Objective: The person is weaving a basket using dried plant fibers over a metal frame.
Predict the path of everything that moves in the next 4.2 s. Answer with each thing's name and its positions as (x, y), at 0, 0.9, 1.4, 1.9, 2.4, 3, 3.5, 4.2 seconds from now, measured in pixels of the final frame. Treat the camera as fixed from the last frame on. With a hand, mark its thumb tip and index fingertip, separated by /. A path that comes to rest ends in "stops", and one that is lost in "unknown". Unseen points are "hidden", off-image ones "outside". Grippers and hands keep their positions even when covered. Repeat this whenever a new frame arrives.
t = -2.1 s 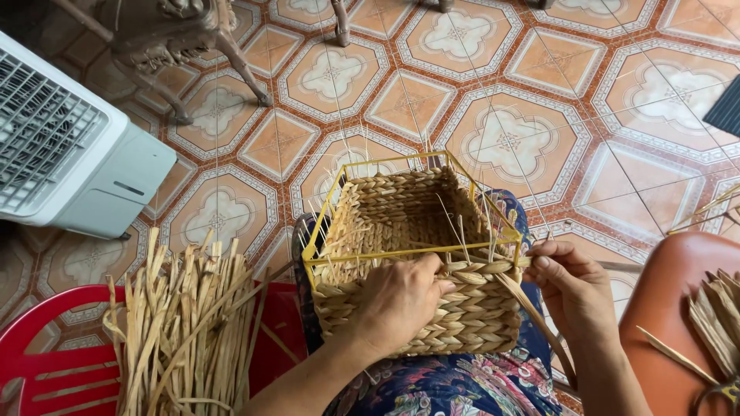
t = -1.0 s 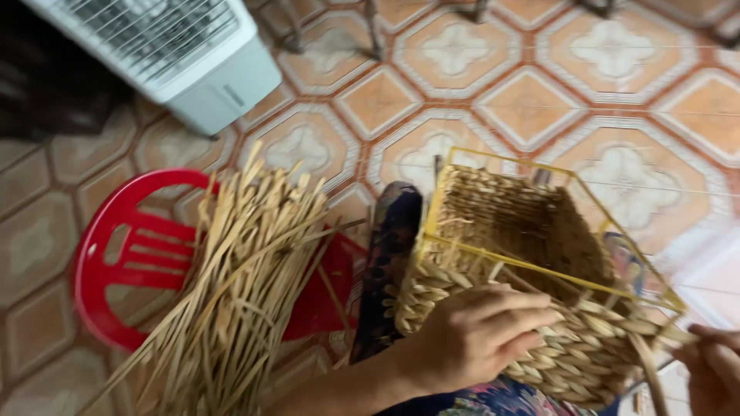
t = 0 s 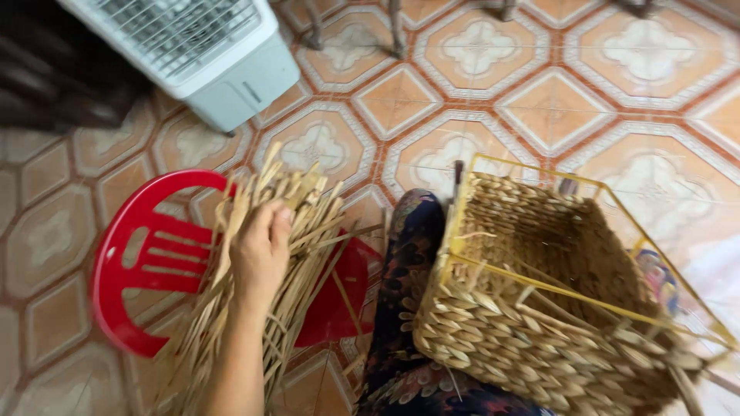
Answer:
woven basket on yellow metal frame: (555, 289) (562, 298) (549, 297) (554, 299) (584, 311) (556, 303) (558, 283) (561, 266)
brown dried fiber strand: (688, 393) outside outside outside outside (735, 327) (555, 190) (500, 211)
long pale dried fiber strand: (237, 289) (602, 409) outside outside outside outside (615, 359) (477, 313)
left hand: (286, 217)/(284, 208) (683, 373)/(677, 347) (666, 354)/(644, 346) (679, 360)/(650, 356) (702, 379)/(679, 387) (702, 365)/(660, 363) (446, 211)/(443, 228) (431, 219)/(434, 201)
right hand: (628, 380)/(632, 339) outside (696, 365)/(688, 344) (676, 365)/(676, 353) outside (716, 378)/(736, 368) (666, 322)/(714, 283) (676, 309)/(705, 296)

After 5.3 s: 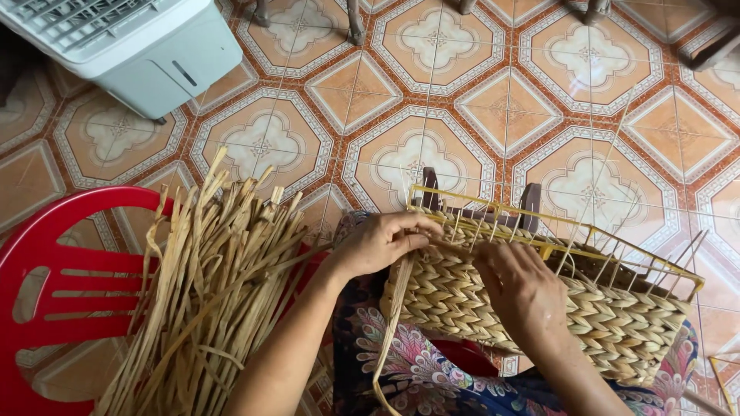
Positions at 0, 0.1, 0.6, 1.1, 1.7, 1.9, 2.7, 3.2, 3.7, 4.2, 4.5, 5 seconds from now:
woven basket on yellow metal frame: (538, 289) (539, 290) (541, 293) (542, 294) (545, 295) (544, 292) (545, 296) (545, 294) (547, 297) (549, 295) (549, 300) (551, 303)
brown dried fiber strand: (462, 251) (464, 259) (467, 257) (472, 255) (504, 236) (515, 229) (492, 261) (487, 264) (482, 267) (477, 271) (505, 269) (499, 277)
long pale dried fiber strand: (387, 335) (389, 336) (388, 334) (599, 293) (541, 310) (552, 313) (597, 326) (604, 358) (611, 384) (619, 410) (647, 338) (641, 367)
left hand: (427, 241)/(436, 234) (427, 237)/(435, 233) (425, 221)/(424, 221) (431, 238)/(436, 228) (425, 233)/(436, 226) (433, 232)/(438, 227) (447, 232)/(448, 222) (452, 241)/(451, 237) (460, 243)/(469, 243) (451, 238)/(455, 222) (470, 257)/(474, 242) (469, 243)/(470, 244)
right hand: (474, 262)/(480, 247) (476, 270)/(479, 260) (454, 303)/(446, 287) (493, 266)/(483, 260) (449, 236)/(448, 223) (447, 256)/(445, 249) (488, 293)/(477, 279) (474, 247)/(468, 228) (497, 263)/(509, 247) (496, 299)/(506, 280) (517, 287)/(516, 271) (516, 295)/(518, 272)

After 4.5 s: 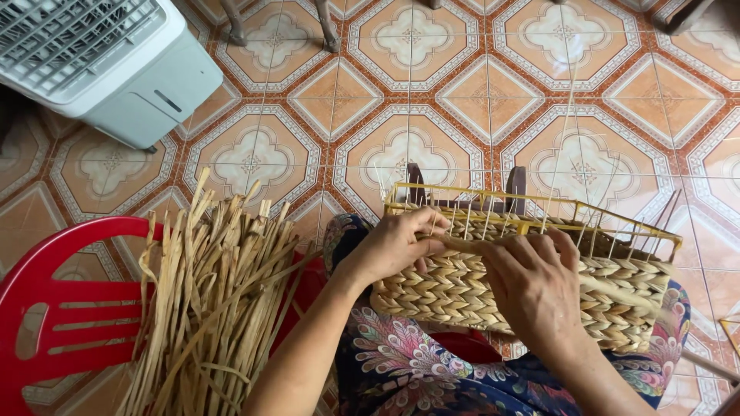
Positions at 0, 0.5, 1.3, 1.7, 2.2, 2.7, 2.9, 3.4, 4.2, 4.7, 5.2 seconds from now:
woven basket on yellow metal frame: (523, 272) (527, 274) (497, 265) (498, 266) (523, 261) (531, 267) (531, 267) (528, 267) (520, 265) stops
brown dried fiber strand: (468, 246) (467, 255) (456, 252) (460, 250) (455, 255) hidden hidden hidden hidden hidden hidden
long pale dried fiber strand: (613, 294) (613, 323) (592, 316) (582, 312) (578, 305) (542, 298) (481, 272) (599, 327) (549, 304) (487, 264) (586, 299)
long tan dried fiber strand: hidden hidden (156, 349) (195, 344) (537, 263) (619, 306) (599, 306) (589, 269) (555, 267) (489, 242) (527, 189)
left hand: (439, 241)/(442, 226) (438, 227)/(440, 228) (174, 288)/(164, 287) (244, 256)/(247, 248) (411, 288)/(410, 268) (431, 227)/(425, 215) (427, 227)/(422, 224) (418, 245)/(421, 227) (431, 224)/(423, 221) (444, 239)/(445, 237) (429, 226)/(434, 222)
right hand: (484, 263)/(482, 247) (488, 271)/(487, 248) (498, 267)/(492, 247) (493, 258)/(493, 237) (616, 283)/(610, 274) (613, 333)/(611, 319) (486, 259)/(483, 243) (429, 239)/(434, 223) (585, 315)/(572, 286) (491, 252)/(487, 239) (452, 229)/(458, 223)

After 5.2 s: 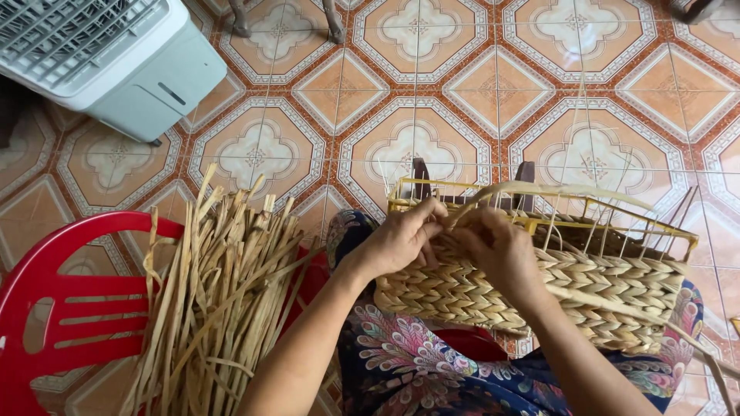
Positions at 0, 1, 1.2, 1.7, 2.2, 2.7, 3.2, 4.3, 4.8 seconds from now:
long pale dried fiber strand: (601, 303) (498, 284) (563, 307) (623, 277) (593, 218) (518, 336) (484, 290) (527, 246) (546, 262)
long tan dried fiber strand: (543, 190) (527, 296) (552, 264) (620, 298) (622, 296) (622, 267) (608, 285) (525, 342) (536, 349)
left hand: (441, 226)/(445, 222) (455, 221)/(457, 235) (448, 217)/(455, 224) (459, 231)/(456, 227) (458, 239)/(455, 232) (469, 239)/(473, 236) (459, 232)/(459, 223) (476, 237)/(473, 236) (485, 240)/(487, 241)
right hand: (464, 230)/(471, 223) (588, 315)/(591, 301) (615, 295)/(618, 284) (479, 267)/(477, 243) (487, 242)/(488, 224) (489, 258)/(498, 228) (481, 291)/(490, 273) (504, 255)/(500, 247) (570, 269)/(568, 264)

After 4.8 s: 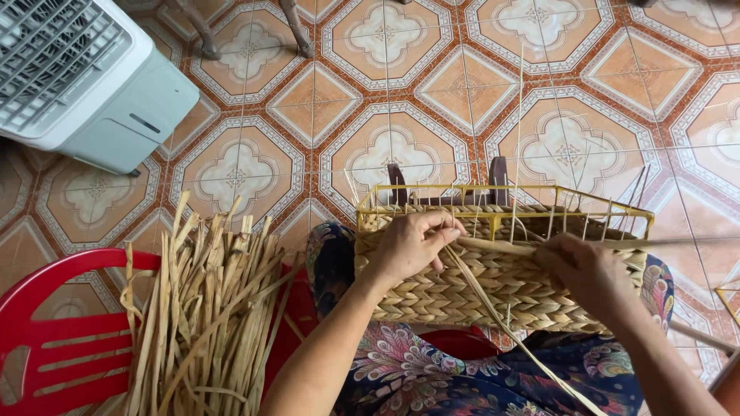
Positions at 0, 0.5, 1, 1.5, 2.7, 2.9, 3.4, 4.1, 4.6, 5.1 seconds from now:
long pale dried fiber strand: (526, 251) (569, 255) (610, 268) (535, 327) (574, 262) (657, 288) (626, 320) (609, 332) (622, 358) (506, 283)
long tan dried fiber strand: (515, 339) (486, 269) (580, 191) (547, 188) (502, 275) (509, 246) (550, 229) (605, 207) (562, 237) (523, 264)
left hand: (457, 236)/(460, 236) (453, 240)/(456, 212) (464, 239)/(462, 239) (460, 238)/(464, 236) (472, 249)/(469, 208) (482, 258)/(478, 240) (479, 242)/(474, 228) (474, 243)/(474, 235) (384, 245)/(383, 233) (376, 251)/(385, 236)
right hand: (545, 255)/(544, 250) (492, 278)/(497, 270) (493, 241)/(493, 235) (504, 235)/(498, 238) (517, 294)/(521, 275) (520, 251)/(527, 242) (507, 241)/(495, 227) (510, 231)/(503, 225) (509, 247)/(505, 242) (527, 285)/(519, 277)

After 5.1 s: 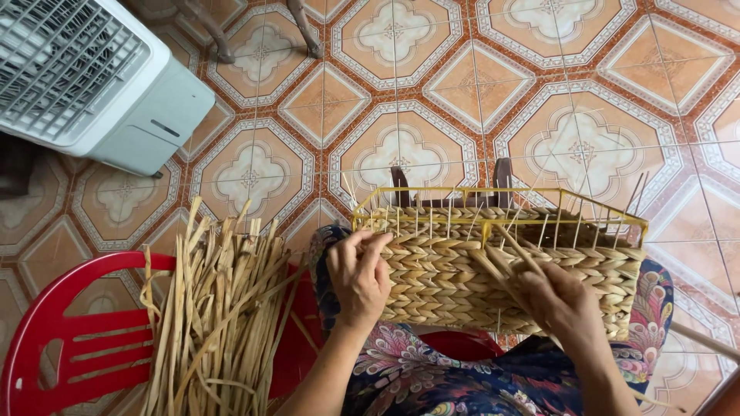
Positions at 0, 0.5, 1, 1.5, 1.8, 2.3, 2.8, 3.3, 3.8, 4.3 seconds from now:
woven basket on yellow metal frame: (497, 265) (495, 262) (494, 264) (481, 266) stops
long pale dried fiber strand: (503, 281) (544, 326) (544, 326) hidden hidden hidden hidden hidden hidden hidden
long tan dried fiber strand: (526, 260) (598, 282) (597, 299) (581, 285) (641, 187) (656, 173) (545, 272) (575, 273) (564, 334) (551, 298)
left hand: (376, 248)/(384, 234) (403, 246)/(418, 231) (417, 253)/(429, 243) (482, 267)/(499, 257) (492, 251)/(490, 247) (490, 245)/(491, 241) (493, 239)/(500, 237) (492, 240)/(489, 240) (501, 254)/(500, 246) (512, 244)/(514, 243)
right hand: (530, 281)/(523, 273) (639, 286)/(630, 278) (650, 314)/(633, 300) (550, 314)/(547, 306) (532, 276)/(529, 261) (512, 279)/(510, 270) (565, 284)/(571, 269) (560, 308)/(520, 291) (508, 249)/(515, 233) (569, 269)/(580, 249)

